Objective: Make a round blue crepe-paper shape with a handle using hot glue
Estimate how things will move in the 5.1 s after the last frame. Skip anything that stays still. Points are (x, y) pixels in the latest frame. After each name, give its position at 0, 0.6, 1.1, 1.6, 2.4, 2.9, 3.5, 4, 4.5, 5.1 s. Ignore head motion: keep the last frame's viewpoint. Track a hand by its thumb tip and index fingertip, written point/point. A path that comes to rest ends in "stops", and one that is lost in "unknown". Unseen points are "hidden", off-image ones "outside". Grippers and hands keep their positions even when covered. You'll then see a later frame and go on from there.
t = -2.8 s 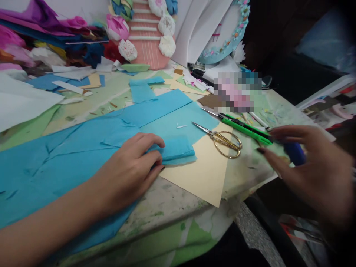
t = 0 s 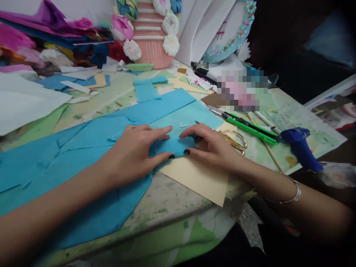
round blue crepe-paper shape with handle: (100, 152) (98, 152) (103, 151) (103, 149) (105, 151) (111, 149) (98, 173) (98, 193) (98, 193) (93, 192)
gold-handled scissors: (229, 138) (229, 138) (221, 136) (222, 139) (241, 139) (243, 143) (253, 144) (236, 207) (222, 198) (223, 198)
left hand: (171, 152)/(174, 131) (165, 145)/(168, 141) (174, 161)/(171, 139) (166, 153)/(169, 156) (179, 158)/(171, 140) (182, 149)/(173, 138) (186, 190)/(193, 172) unknown
right hand: (187, 149)/(182, 139) (195, 145)/(185, 138) (220, 125)/(220, 129) (229, 145)/(231, 142) (238, 150)/(238, 135) (241, 152)/(240, 137) (251, 155)/(249, 137) (242, 242)/(241, 199) (227, 218)/(229, 196) (229, 216)/(224, 195)

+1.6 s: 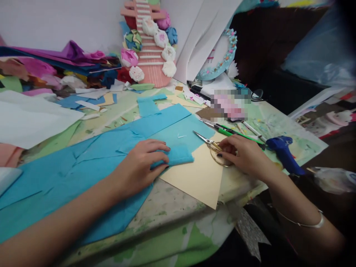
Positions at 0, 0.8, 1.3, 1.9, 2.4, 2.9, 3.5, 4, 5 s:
round blue crepe-paper shape with handle: (111, 159) (112, 161) (117, 159) (109, 179) (108, 196) (108, 196) (105, 195) (99, 198) (98, 201)
gold-handled scissors: (215, 148) (230, 148) (232, 152) (239, 152) (228, 209) (216, 203) (216, 202) (220, 203) (212, 203)
left hand: (166, 162)/(168, 164) (176, 165)/(169, 150) (180, 157)/(171, 148) (181, 190)/(187, 177) unknown
right hand: (220, 153)/(222, 150) (227, 157)/(227, 144) (230, 159)/(229, 146) (237, 162)/(235, 146) (232, 240)/(230, 201) (221, 220)/(221, 199) (221, 217)/(216, 197) (225, 232)/(217, 198) (215, 229)/(213, 203)

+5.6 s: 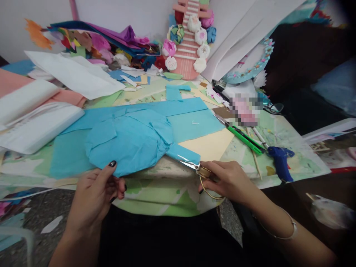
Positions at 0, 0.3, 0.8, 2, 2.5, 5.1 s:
round blue crepe-paper shape with handle: (133, 142) (134, 143) (134, 142) (134, 143) (133, 142) (168, 118)
gold-handled scissors: (201, 171) (198, 169) (194, 166) (195, 165) (216, 170) (226, 146)
left hand: (121, 165)/(118, 180) (121, 164)/(117, 181) (122, 165)/(118, 181) (122, 164)/(118, 180) (117, 164)/(116, 168) (179, 161)/(175, 166)
right hand: (199, 182)/(202, 170) (196, 180)/(200, 169) (194, 176)/(198, 167) (196, 171)/(197, 162) (209, 184)/(215, 163) unknown

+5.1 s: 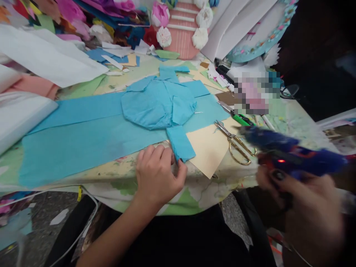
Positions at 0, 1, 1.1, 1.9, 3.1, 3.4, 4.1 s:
dark blue hot glue gun: hidden (205, 156) (204, 154) (202, 153) (195, 158) (196, 165) (195, 165)
left hand: (177, 160)/(172, 166) (172, 160)/(169, 169) (172, 160)/(170, 169) (172, 160)/(169, 168) (170, 186)/(196, 168) (165, 194)/(194, 179) (158, 198)/(189, 183)

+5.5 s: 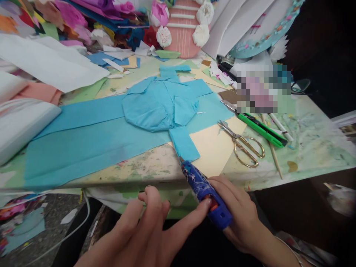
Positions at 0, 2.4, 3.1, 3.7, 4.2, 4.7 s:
round blue crepe-paper shape with handle: (162, 108) (162, 108) (162, 108) (155, 96) (155, 98) (157, 101)
dark blue hot glue gun: (206, 194) hidden hidden (317, 146) stops
left hand: (158, 205)/(200, 209) (188, 174)/(173, 148) (179, 160)/(172, 149) (174, 156)/(165, 146) (188, 154)/(160, 121) (191, 158)/(162, 122)

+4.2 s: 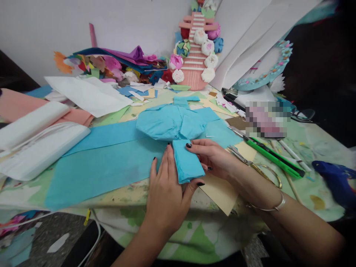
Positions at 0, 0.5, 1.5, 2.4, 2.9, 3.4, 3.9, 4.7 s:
round blue crepe-paper shape with handle: (172, 126) (173, 128) (173, 129) (173, 127) (173, 126) (174, 126) (176, 117) (189, 94)
left hand: (201, 180)/(175, 146) (205, 185)/(177, 147) (204, 196)/(174, 154) (173, 175)/(186, 169) (171, 184)/(183, 177) (171, 187)/(186, 181) (180, 187)/(184, 198) (173, 163)/(172, 168)
right hand: (184, 147)/(192, 153) (183, 148)/(191, 155) (182, 150)/(189, 158) (185, 146)/(194, 155) (186, 146)/(194, 155) (187, 146)/(194, 154) (192, 141)/(194, 149) (200, 134)/(201, 143)

